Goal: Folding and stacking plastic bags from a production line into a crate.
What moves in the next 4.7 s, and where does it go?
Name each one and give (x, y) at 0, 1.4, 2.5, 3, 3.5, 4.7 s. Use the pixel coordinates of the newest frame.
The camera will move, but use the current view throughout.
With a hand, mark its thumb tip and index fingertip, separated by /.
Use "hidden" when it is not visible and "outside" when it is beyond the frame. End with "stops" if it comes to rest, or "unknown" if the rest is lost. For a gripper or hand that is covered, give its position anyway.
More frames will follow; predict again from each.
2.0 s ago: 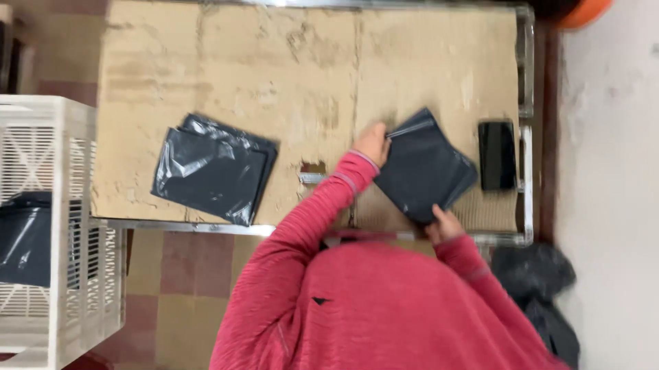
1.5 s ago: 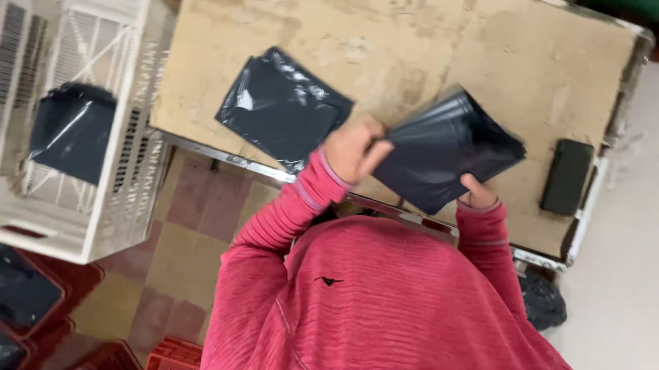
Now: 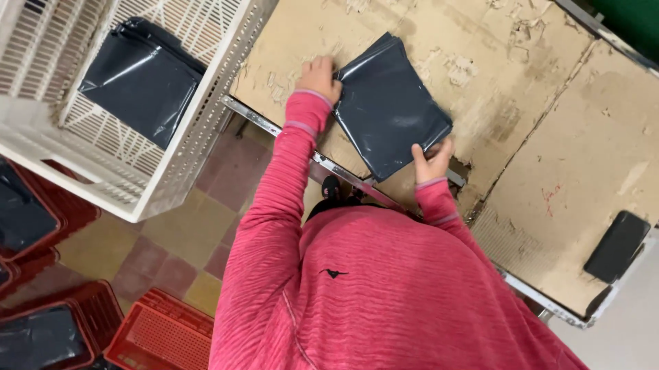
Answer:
bundle of black plastic bags: (391, 107) (148, 99) (183, 109) (118, 104) stops
left hand: (337, 82)/(335, 70) (126, 76)/(93, 64) (158, 61)/(140, 64) (201, 9)/outside (406, 102)/(408, 72) outside
right hand: (416, 145)/(440, 133) (183, 117)/(181, 101) (166, 150)/(164, 145) (386, 132)/(384, 124) (510, 176)/(529, 170) (604, 120)/(599, 113)

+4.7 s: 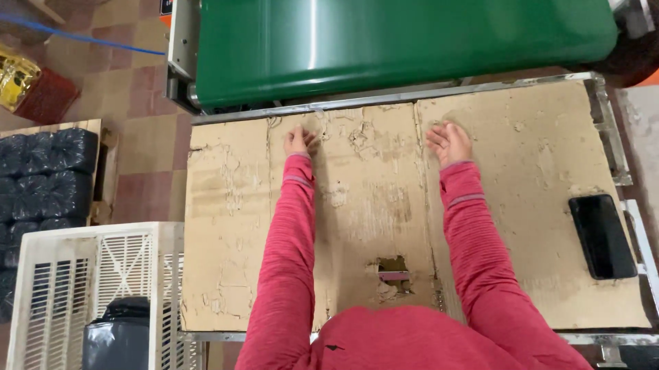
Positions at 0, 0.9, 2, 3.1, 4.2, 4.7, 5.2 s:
bundle of black plastic bags: hidden (286, 42) (306, 201) (280, 168) (291, 196) (308, 174) (309, 212)
left hand: (300, 122)/(302, 128) (296, 108)/(303, 108) (323, 290)/(323, 276) (311, 296)/(300, 259) (178, 153)/(195, 137) (251, 170)/(237, 169) (268, 221)/(285, 201)
right hand: (452, 124)/(446, 121) (458, 96)/(441, 103) (387, 233)/(387, 232) (349, 220)/(344, 203) (361, 143)/(378, 146) (351, 113)/(361, 110) (365, 196)/(364, 195)

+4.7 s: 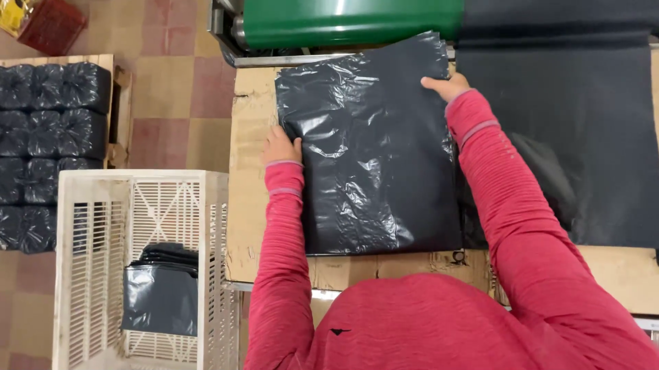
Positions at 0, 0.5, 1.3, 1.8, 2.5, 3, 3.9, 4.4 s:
bundle of black plastic bags: (371, 152) (374, 196) (351, 199) (339, 218) (353, 234) (349, 222) stops
bundle of black plastic bags: (561, 128) (561, 128) (561, 128) (561, 128) (534, 143) (569, 131) (577, 171) outside
left hand: (301, 138)/(286, 135) (312, 191)/(330, 170) (298, 247)/(298, 226) (299, 206)/(312, 211) (388, 214)/(375, 190) (489, 206)/(488, 205) (493, 235)/(477, 203) (477, 348)/(461, 325)
right hand: (423, 80)/(432, 77) (438, 185)/(437, 184) (388, 244)/(381, 221) (350, 260)/(344, 244) (536, 166)/(555, 159) (588, 138)/(622, 134) (576, 182)/(605, 138) outside

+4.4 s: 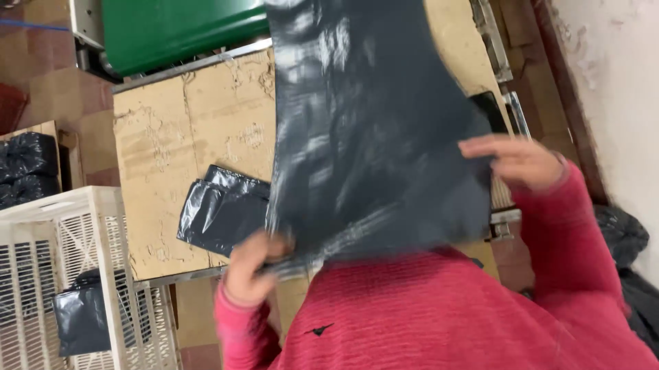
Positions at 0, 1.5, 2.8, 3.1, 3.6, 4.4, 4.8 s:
bundle of black plastic bags: (227, 212) (227, 212) (227, 212) (227, 212) (227, 212) (263, 205) (271, 199)
bundle of black plastic bags: (371, 134) (322, 63) (360, 109) (397, 124) (388, 126) (180, 216) (202, 200)
left hand: (285, 263)/(286, 252) (346, 105)/(345, 104) (370, 199)/(363, 193) (370, 113)/(376, 143) (379, 121)/(369, 112) (217, 199)/(197, 196) (233, 190)/(228, 192)
right hand: (492, 168)/(468, 155) (379, 42)/(400, 30) (369, 198)/(358, 178) (418, 193)/(420, 190) (428, 152)/(418, 170) (338, 168)/(342, 155) (334, 169)/(341, 156)

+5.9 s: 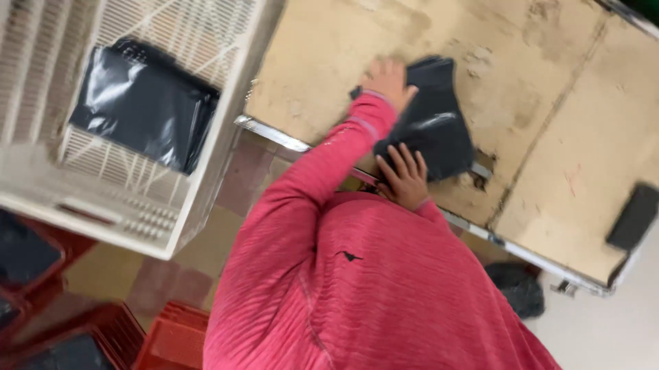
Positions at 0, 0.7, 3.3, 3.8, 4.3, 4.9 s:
bundle of black plastic bags: (427, 118) (78, 104) (46, 160) stops
left hand: (415, 89)/(399, 60) (25, 122)/outside (355, 129)/(353, 114) (363, 139)/(363, 125) (379, 114)/(377, 104) outside
right hand: (380, 182)/(380, 158) (148, 79)/(144, 64) outside unknown

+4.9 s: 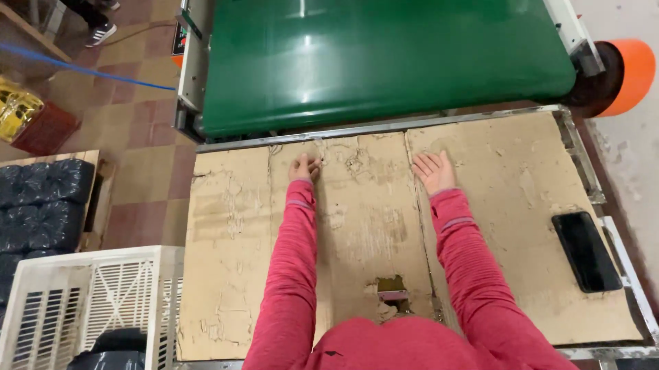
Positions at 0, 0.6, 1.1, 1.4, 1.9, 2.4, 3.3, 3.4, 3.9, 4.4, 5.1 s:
bundle of black plastic bags: hidden (290, 70) (305, 116) (328, 207) (323, 247) (310, 231) (318, 254) (327, 236) (328, 233) (331, 236) (330, 298)
bundle of black plastic bags: hidden (440, 63) (458, 124) (462, 211) stops
left hand: (306, 152)/(307, 155) (285, 139)/(297, 141) (298, 171)/(300, 186) (319, 299)/(324, 313) (345, 318)/(327, 275) (292, 326)/(291, 299) (233, 200)/(230, 203) (260, 210)/(249, 210) (262, 214)/(254, 206) (345, 250)/(339, 231) (259, 245)/(280, 252)
right hand: (444, 148)/(429, 153) (433, 117)/(418, 125) (416, 196)/(387, 198) (389, 229)/(381, 227) (385, 259)/(400, 239) (366, 257)/(361, 245) (388, 209)/(389, 201) (381, 197)/(386, 193) (373, 186)/(402, 187) (371, 175)/(385, 176) (412, 333)/(404, 333)

